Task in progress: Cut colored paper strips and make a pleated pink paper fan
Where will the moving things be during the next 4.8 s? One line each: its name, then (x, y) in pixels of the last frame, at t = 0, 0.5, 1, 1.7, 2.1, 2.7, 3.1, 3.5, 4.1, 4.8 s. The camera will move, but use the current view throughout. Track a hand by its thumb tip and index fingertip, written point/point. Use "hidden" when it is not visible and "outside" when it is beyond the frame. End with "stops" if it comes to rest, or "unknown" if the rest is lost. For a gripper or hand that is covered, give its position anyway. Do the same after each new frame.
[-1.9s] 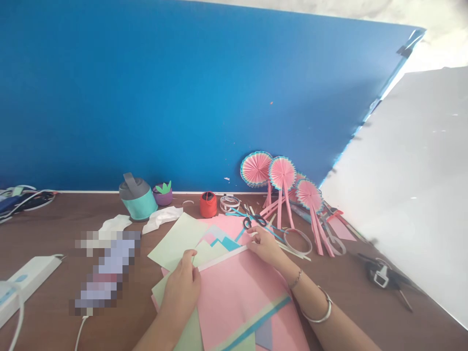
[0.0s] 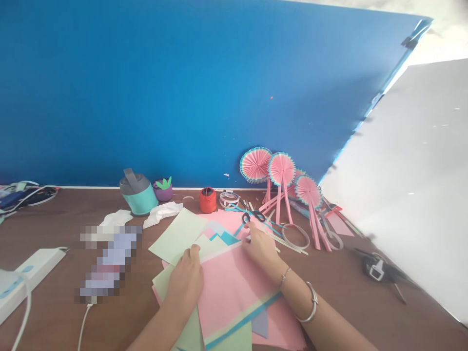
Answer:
pink paper sheet with green and blue border: (235, 290) (235, 289) (241, 286) (246, 289) (239, 285) (237, 281) (241, 294) (243, 295) (245, 296) (241, 298)
white double-sided tape strip: (222, 252) (221, 251) (223, 251) (242, 248) (232, 248) (232, 245) (238, 257) (234, 256) (244, 254) (258, 254)
left hand: (190, 265)/(198, 254) (189, 264)/(197, 261) (200, 264)/(201, 259) (220, 256)/(216, 266) (208, 246)/(208, 259) (201, 244)/(199, 258) (204, 251)/(201, 263) (210, 251)/(210, 262) (213, 255)/(211, 265) (214, 254)/(212, 263)
right hand: (250, 242)/(245, 228) (256, 240)/(250, 227) (244, 245)/(233, 238) (231, 254)/(228, 255) (243, 246)/(237, 251) (265, 240)/(261, 245) (263, 236)/(257, 238) (245, 252)/(242, 260) (233, 251)/(228, 254) (224, 253)/(217, 257)

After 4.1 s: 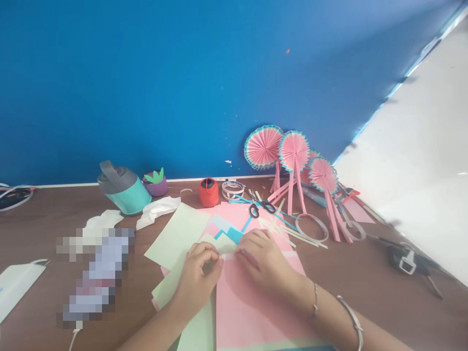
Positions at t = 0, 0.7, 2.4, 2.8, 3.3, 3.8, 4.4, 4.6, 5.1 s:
pink paper sheet with green and blue border: (262, 308) (258, 312) (258, 274) (250, 293) (246, 286) (252, 291) stops
white double-sided tape strip: (256, 255) (273, 256) (305, 200) (355, 181) (354, 194) stops
narrow blue paper strip: (247, 223) (247, 223) (247, 223) (247, 223) (247, 223) (247, 223) (247, 223) (245, 228) (260, 239)
left hand: (220, 259)/(218, 271) (220, 259)/(220, 269) (207, 249)/(206, 260) (201, 259)/(206, 250) (200, 257)/(207, 249) (218, 260)/(222, 258) (214, 257)/(221, 256) (209, 253)/(216, 252) (204, 250)/(211, 249)
right hand: (243, 253)/(238, 256) (233, 257)/(225, 262) (331, 185)/(329, 188) (335, 185)/(335, 177) (288, 219)/(284, 224) (272, 233)/(274, 234) (259, 221)/(253, 221) (251, 223)/(246, 223) (247, 223)/(243, 227)

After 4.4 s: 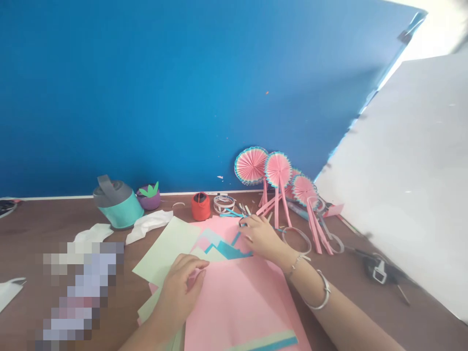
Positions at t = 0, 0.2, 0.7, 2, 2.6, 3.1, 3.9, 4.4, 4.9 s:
narrow blue paper strip: (236, 239) (234, 241) (248, 252) (223, 260) stops
left hand: (203, 270)/(210, 269) (199, 266)/(206, 266) (193, 263)/(201, 262) (190, 263)/(190, 274) (187, 265)/(188, 274) stops
right hand: (248, 234)/(242, 234) (240, 236)/(235, 236) (236, 236)/(233, 240) (231, 258)/(223, 256) stops

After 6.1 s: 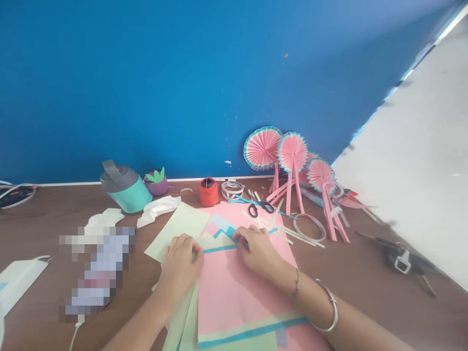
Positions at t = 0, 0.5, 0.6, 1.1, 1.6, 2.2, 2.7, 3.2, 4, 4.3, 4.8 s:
pink paper sheet with green and blue border: (248, 292) (248, 292) (248, 292) (247, 290) (245, 288) (241, 292) (240, 297) stops
left hand: (195, 251)/(197, 258) (195, 251)/(197, 259) (195, 252)/(197, 259) (196, 249)/(197, 257) (235, 291)/(248, 272) (227, 293)/(242, 281) (229, 292)/(239, 287) (230, 291)/(239, 289) (230, 291)/(238, 291) (229, 289)/(236, 292) (233, 287)/(243, 281)
right hand: (244, 245)/(235, 241) (251, 244)/(241, 239) (255, 241)/(245, 236) (283, 225)/(286, 234) (272, 240)/(273, 245) (256, 234)/(250, 232) (256, 240)/(248, 240) (254, 244)/(251, 247) (255, 235)/(250, 237) (253, 244)/(243, 250) (253, 245)/(238, 238)

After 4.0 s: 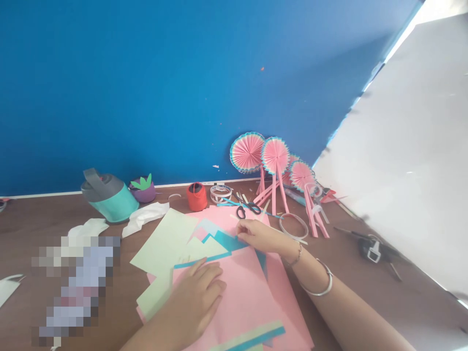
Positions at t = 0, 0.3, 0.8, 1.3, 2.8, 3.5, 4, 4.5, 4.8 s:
left hand: (217, 294)/(226, 293) (216, 292)/(223, 294) (220, 289)/(230, 282) (219, 283)/(231, 277) (225, 287)/(231, 273) (224, 287)/(231, 273) (222, 287)/(231, 276) stops
right hand: (242, 236)/(238, 239) (240, 246)/(231, 252) (241, 246)/(226, 241) (240, 247)/(225, 242) (246, 245)/(235, 242) (246, 245)/(242, 241) (256, 238)/(258, 241) (255, 244)/(262, 247) (252, 240)/(255, 244)

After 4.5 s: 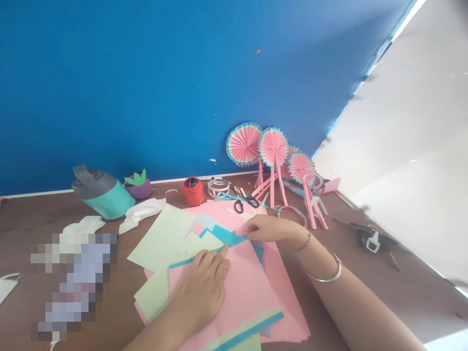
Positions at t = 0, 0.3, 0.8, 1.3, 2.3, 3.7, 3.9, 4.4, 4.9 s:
pink paper sheet with green and blue border: (226, 292) (224, 292) (223, 289) (223, 291) (223, 287) (218, 278) (218, 279) (216, 281) (215, 281)
narrow blue paper strip: (215, 250) (210, 251) (208, 250) (208, 251) (206, 249) (183, 256) (182, 258) stops
left hand: (219, 280)/(228, 268) (217, 279)/(227, 267) (214, 279)/(224, 265) (215, 279)/(223, 263) (209, 274)/(222, 257) (229, 224)/(232, 228) (230, 225)/(233, 230) (229, 226)/(231, 231) (226, 222)/(230, 226)
right hand: (252, 237)/(259, 240) (249, 234)/(252, 238) (247, 233)/(248, 237) (243, 231)/(245, 237) (246, 227)/(245, 231) (239, 221)/(235, 225) (239, 223)/(239, 228) (239, 223)/(240, 230) (244, 212)/(244, 220)

